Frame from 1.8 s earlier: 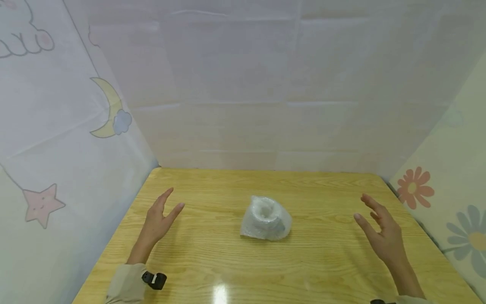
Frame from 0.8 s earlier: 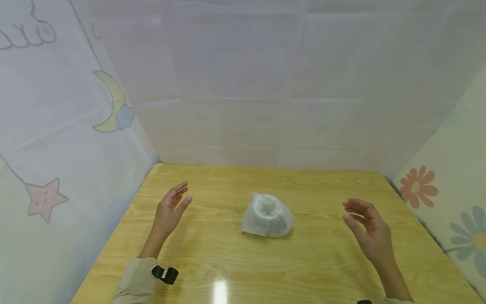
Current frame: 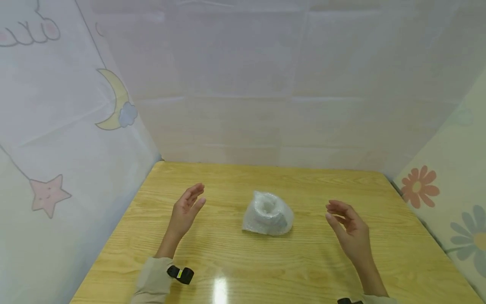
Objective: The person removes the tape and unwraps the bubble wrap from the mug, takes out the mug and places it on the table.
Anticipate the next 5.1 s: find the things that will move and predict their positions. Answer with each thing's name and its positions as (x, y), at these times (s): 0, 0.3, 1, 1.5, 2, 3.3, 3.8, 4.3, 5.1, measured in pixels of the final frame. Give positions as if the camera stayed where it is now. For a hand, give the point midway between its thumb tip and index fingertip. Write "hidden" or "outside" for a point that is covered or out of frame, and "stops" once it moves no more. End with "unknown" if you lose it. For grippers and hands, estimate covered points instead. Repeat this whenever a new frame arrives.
left hand: (207, 193) (214, 192) (228, 196) (235, 198) (240, 200) unknown
right hand: (336, 210) (327, 213) (318, 216) (307, 220) (301, 224) (288, 228) stops

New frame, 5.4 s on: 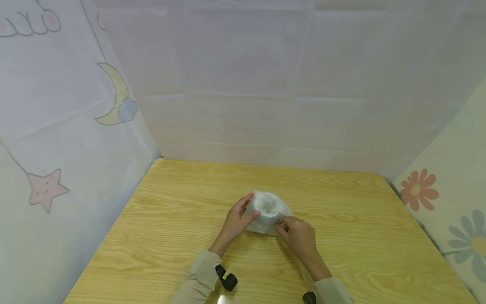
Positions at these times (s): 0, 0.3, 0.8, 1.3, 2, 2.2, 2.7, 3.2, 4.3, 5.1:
left hand: (260, 203) (260, 203) (260, 203) (261, 203) (262, 204) (262, 205) (265, 208) (269, 213) (272, 217) (272, 217)
right hand: (284, 227) (285, 228) (284, 237) (283, 233) (289, 218) (292, 215) (294, 211) (290, 211) (286, 213) (286, 213)

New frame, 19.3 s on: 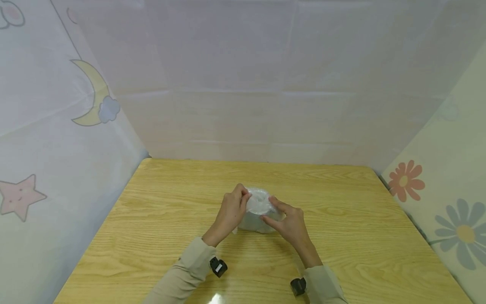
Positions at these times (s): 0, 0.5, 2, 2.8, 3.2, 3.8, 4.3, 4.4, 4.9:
left hand: (254, 197) (252, 191) (260, 205) (255, 199) (251, 196) (244, 190) stops

